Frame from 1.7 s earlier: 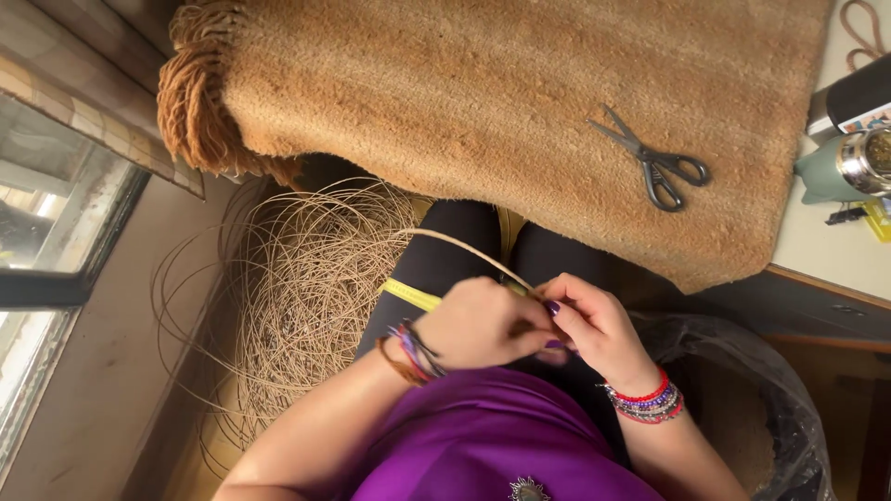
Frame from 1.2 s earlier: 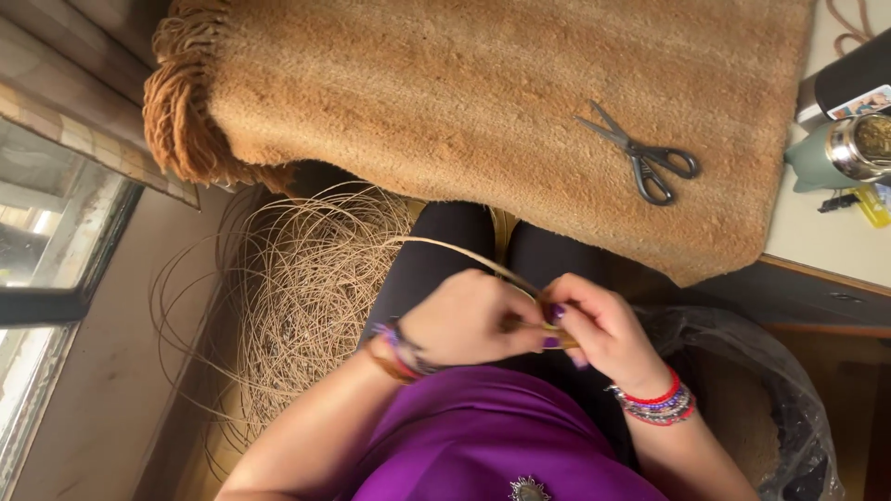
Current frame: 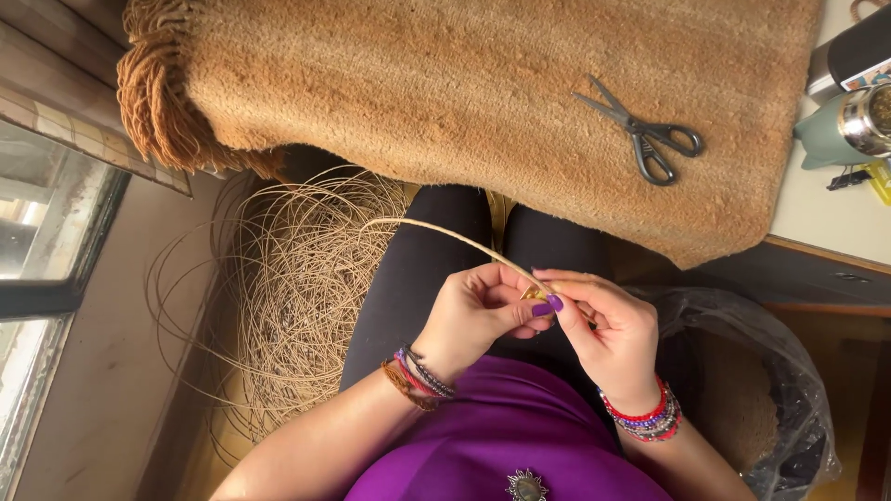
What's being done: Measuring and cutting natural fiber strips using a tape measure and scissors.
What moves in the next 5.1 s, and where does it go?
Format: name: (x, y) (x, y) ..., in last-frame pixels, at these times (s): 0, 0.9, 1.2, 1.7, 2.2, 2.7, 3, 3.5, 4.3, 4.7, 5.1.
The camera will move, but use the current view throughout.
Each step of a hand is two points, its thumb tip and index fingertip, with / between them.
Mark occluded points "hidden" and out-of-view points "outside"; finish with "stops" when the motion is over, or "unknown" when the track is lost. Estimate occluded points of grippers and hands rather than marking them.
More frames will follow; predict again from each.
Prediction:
yellow tape measure: (536, 292) (531, 287) (518, 280) (548, 289) (555, 292) (542, 288) (545, 290) (544, 287) (554, 274) (516, 278) (519, 315)
natural fiber strips: (487, 252) (465, 242) (479, 249) (469, 243) (427, 254) (511, 273) (514, 272) (514, 267) (450, 241) (425, 292) (539, 262)
left hand: (553, 309)/(541, 299) (502, 257)/(502, 263) (430, 226)/(430, 234) (454, 238)/(450, 226) (534, 278)/(528, 273) (487, 258)/(477, 258) (481, 256)/(469, 256) (473, 250)/(462, 252) (535, 283)/(530, 272) (512, 306)/(507, 308) (516, 268)/(519, 267)
right hand: (554, 296)/(550, 289) (562, 300)/(549, 302) (613, 313)/(599, 315) (616, 319)/(605, 316) (592, 303)/(579, 299) (614, 313)/(602, 304) (625, 317)/(612, 311) (631, 319)/(618, 315) (580, 290)/(571, 280) (526, 307)/(522, 304) (579, 264)/(560, 256)

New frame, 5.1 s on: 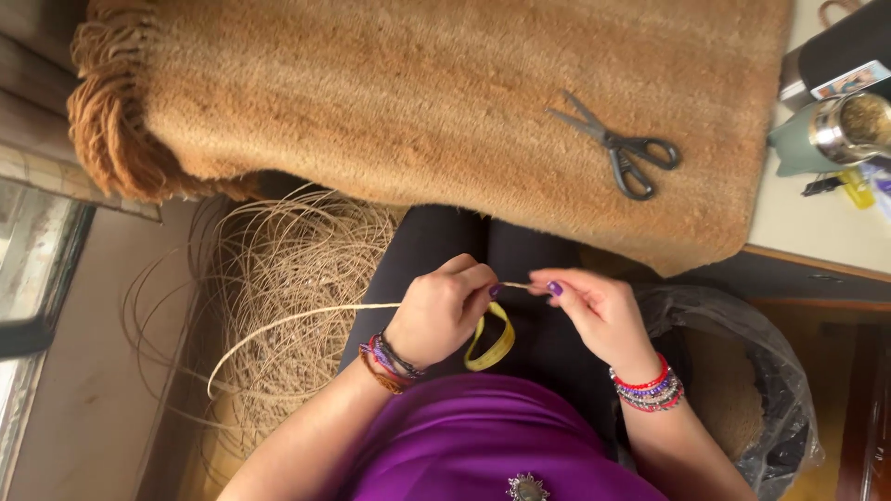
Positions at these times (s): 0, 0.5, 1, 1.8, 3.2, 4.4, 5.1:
black-handled scissors: (614, 142) (613, 138) (585, 311) (529, 332) (565, 164) stops
yellow tape measure: (494, 341) (507, 312) (501, 316) stops
natural fiber strips: (512, 285) (531, 210) (510, 230) (505, 316) (524, 272) (572, 335) (575, 338)
left hand: (490, 293)/(493, 292) (511, 219)/(514, 224) (495, 245)/(491, 247) (491, 333)/(495, 356) (525, 281)/(532, 262) (545, 341)/(545, 340) (582, 353)/(560, 337)
right hand: (552, 285)/(534, 277) (635, 182)/(643, 139) (586, 357)/(573, 328) (528, 367)/(513, 354) (531, 302)/(517, 331) (601, 337)/(588, 332) (586, 339)/(583, 342)

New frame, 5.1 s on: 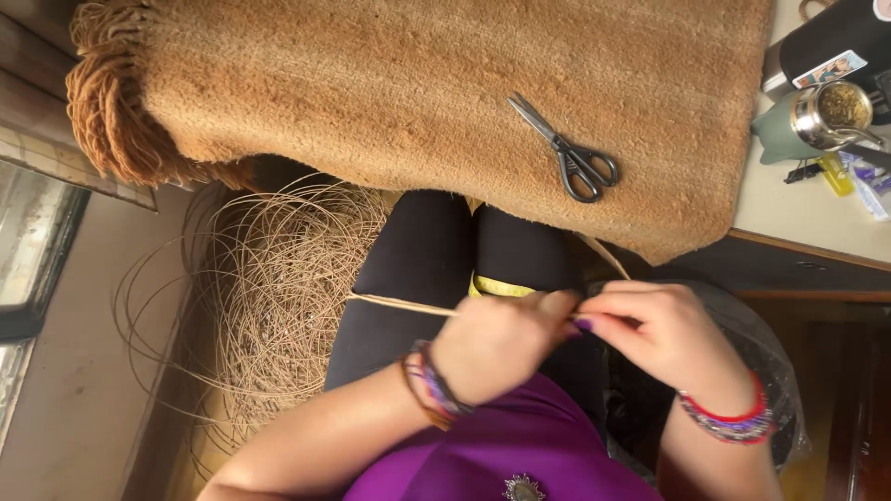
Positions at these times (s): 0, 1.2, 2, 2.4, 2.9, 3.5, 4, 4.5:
natural fiber strips: (574, 316) (429, 319) (548, 287) (548, 303) (534, 290) (542, 292) (522, 274) (540, 302)
left hand: (581, 329)/(559, 315) (576, 342)/(584, 269) (485, 295)/(497, 296) (548, 338)/(561, 261) (489, 312)/(495, 242) (476, 297)/(482, 226) (436, 270)/(442, 266) (501, 308)/(506, 306)
right hand: (584, 318)/(582, 321) (571, 311)/(564, 320) (615, 298)/(604, 305) (564, 307)/(554, 309) (594, 308)/(582, 310) (588, 306)/(576, 306) (618, 297)/(607, 299) (571, 306)/(561, 306)

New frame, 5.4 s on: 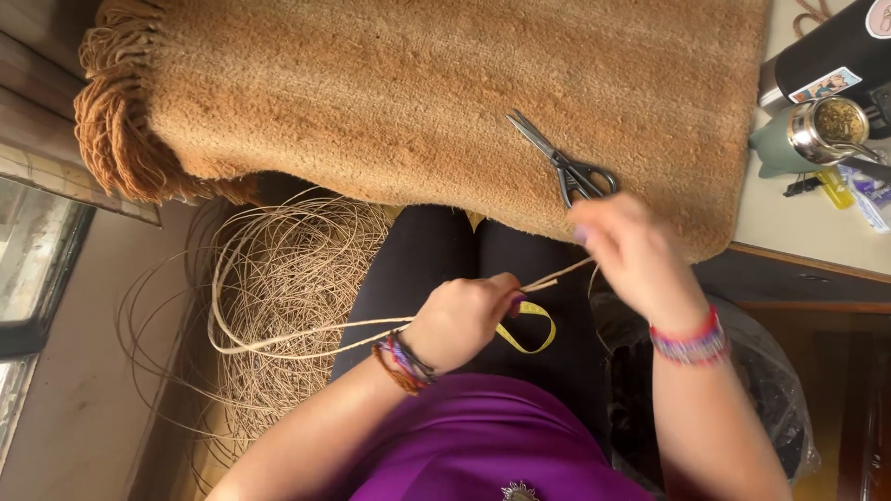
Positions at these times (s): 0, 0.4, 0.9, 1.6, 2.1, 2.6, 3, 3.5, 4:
black-handled scissors: (561, 161) (574, 178) (552, 327) (524, 338) (517, 312) (557, 166) stops
natural fiber strips: (532, 287) (499, 271) (483, 279) (497, 336) (480, 312) (488, 274) (479, 212) (511, 224) (488, 231)
left hand: (514, 296)/(510, 302) (483, 282)/(483, 290) (466, 289)/(464, 300) (486, 350)/(482, 374) (470, 330)/(468, 353) (480, 296)/(489, 317) (479, 228)/(503, 229) (511, 239)/(533, 238) (427, 168)/(453, 163)
right hand: (586, 233)/(570, 214) (590, 213)/(598, 183) (557, 380)/(535, 344) (528, 397)/(505, 349) (510, 362)/(513, 344) (592, 192)/(580, 178) (524, 273)/(507, 274) (518, 273)/(505, 278) (540, 267)/(525, 287)

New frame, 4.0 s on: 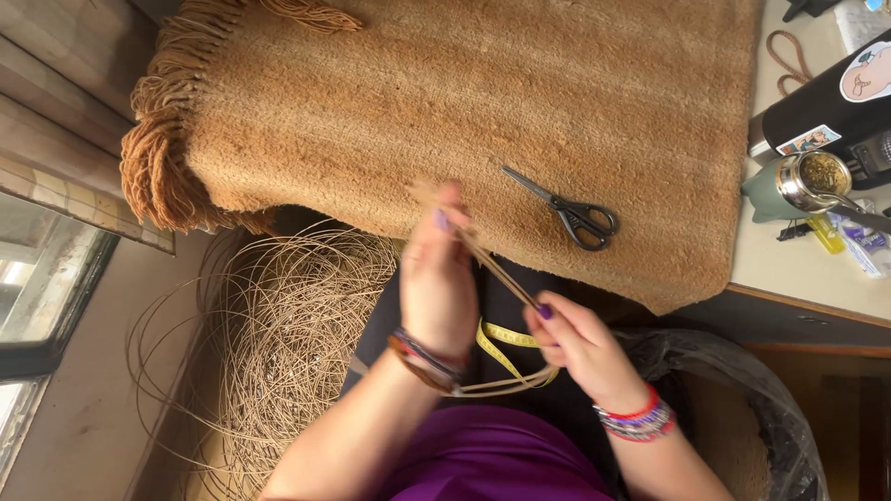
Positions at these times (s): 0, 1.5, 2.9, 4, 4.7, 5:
natural fiber strips: (494, 269) (578, 350) (579, 347) (551, 362) (434, 363) (528, 326)
left hand: (440, 211)/(463, 207) (514, 360)/(544, 348) (526, 356)/(532, 353) (549, 395)/(550, 319) (564, 375)/(535, 356) (425, 319)/(422, 312)
right hand: (543, 304)/(528, 323) (629, 361)/(634, 373) (638, 368)/(634, 367) (572, 375)/(587, 380) (557, 359)/(579, 370) (638, 360)/(645, 370)

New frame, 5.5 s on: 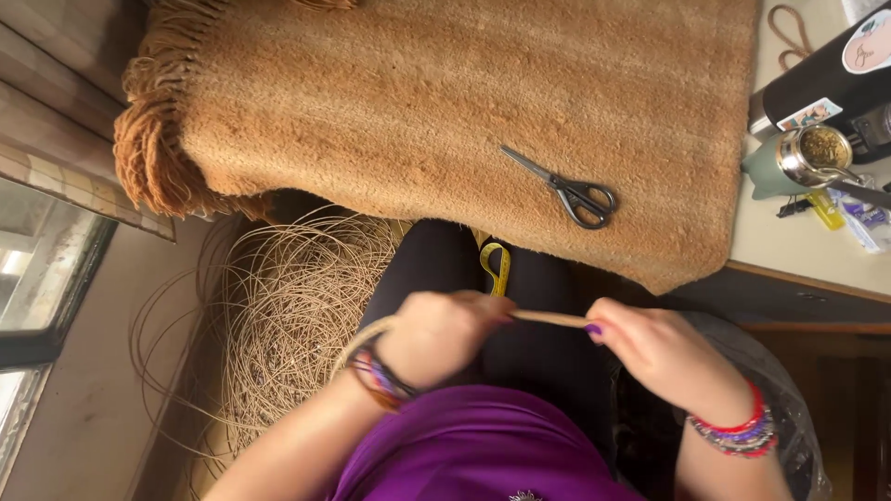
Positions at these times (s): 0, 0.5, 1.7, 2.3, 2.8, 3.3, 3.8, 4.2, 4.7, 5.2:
black-handled scissors: (560, 184) (560, 184) (561, 180) (556, 325) (538, 320) (572, 230) (583, 185) stops
natural fiber strips: (543, 317) (507, 302) (491, 254) (482, 269) (509, 312) (501, 292) (498, 255) (489, 242) (490, 248) (540, 367)
left hand: (488, 324)/(511, 311) (386, 285)/(396, 270) (475, 271)/(475, 281) (462, 282)/(463, 290) (492, 319)/(495, 323) (493, 305)/(501, 329) (494, 272)/(510, 294) (488, 239)/(512, 246) (479, 212)/(502, 228) (538, 271)/(556, 221)
right hand: (598, 331)/(598, 338) (633, 343)/(641, 355) (588, 216)/(591, 176) (561, 377)/(542, 347) (535, 365)/(519, 340) (566, 286)/(575, 242) (539, 289)/(532, 299) (516, 298)/(510, 314) (507, 289)/(484, 294) (562, 301)/(547, 312)

